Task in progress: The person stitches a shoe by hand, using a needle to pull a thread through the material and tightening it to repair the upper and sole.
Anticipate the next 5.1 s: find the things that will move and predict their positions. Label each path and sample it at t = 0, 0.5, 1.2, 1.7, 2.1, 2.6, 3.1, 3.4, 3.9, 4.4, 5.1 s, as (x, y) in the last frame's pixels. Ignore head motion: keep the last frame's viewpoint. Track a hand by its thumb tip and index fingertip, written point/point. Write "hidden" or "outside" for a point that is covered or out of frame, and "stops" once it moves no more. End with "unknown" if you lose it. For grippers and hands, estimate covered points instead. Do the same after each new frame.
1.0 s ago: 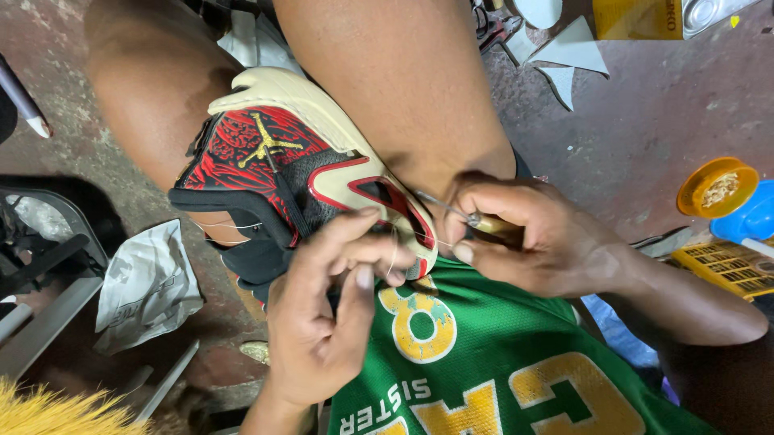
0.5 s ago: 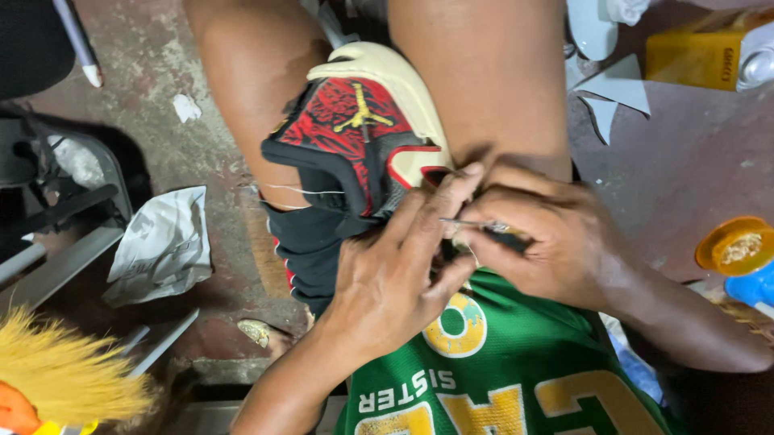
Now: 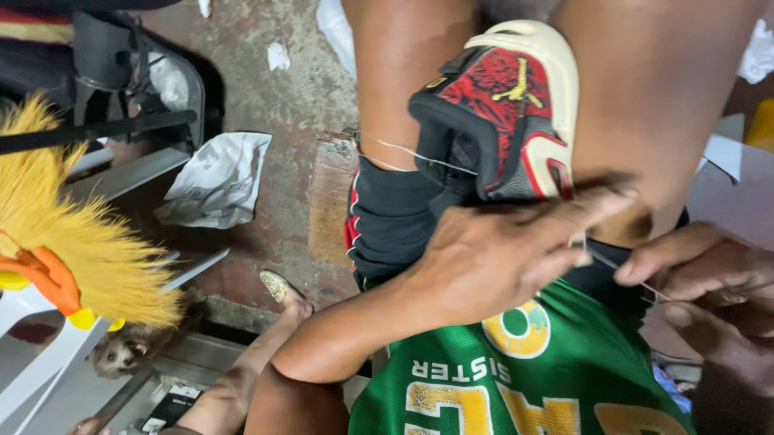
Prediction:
red, black and cream sneaker: (502, 121) (507, 128) (511, 126) (482, 132) (474, 146) (474, 152) (484, 142) (480, 140) (494, 135) (485, 138) (483, 146)
stitching awl with wooden handle: (708, 292) (636, 237) hidden hidden hidden hidden hidden (598, 243) hidden hidden (680, 235)
white stitching thread: (611, 263) (578, 243) (578, 194) (543, 195) (337, 186) (371, 158) (373, 150) (377, 143) (375, 143) (374, 142) (405, 153)
left hand: (573, 257)/(603, 190) (570, 285)/(604, 185) (576, 265)/(598, 157) (455, 208)/(435, 196) (254, 160)/(240, 193) (449, 221)/(450, 193) (458, 219)/(455, 192) (451, 205)/(438, 214) (462, 223)/(470, 193) (462, 225)/(475, 203) (453, 242)/(467, 210)
right hand: (668, 301)/(669, 299) (595, 226)/(606, 217) (586, 280)/(595, 242) (507, 273)/(548, 207) (502, 238)/(539, 206) (538, 279)/(598, 190) (569, 228)/(548, 190) (593, 246)/(593, 242) (626, 235)/(624, 253) (567, 225)/(571, 238) (693, 204)/(674, 212)

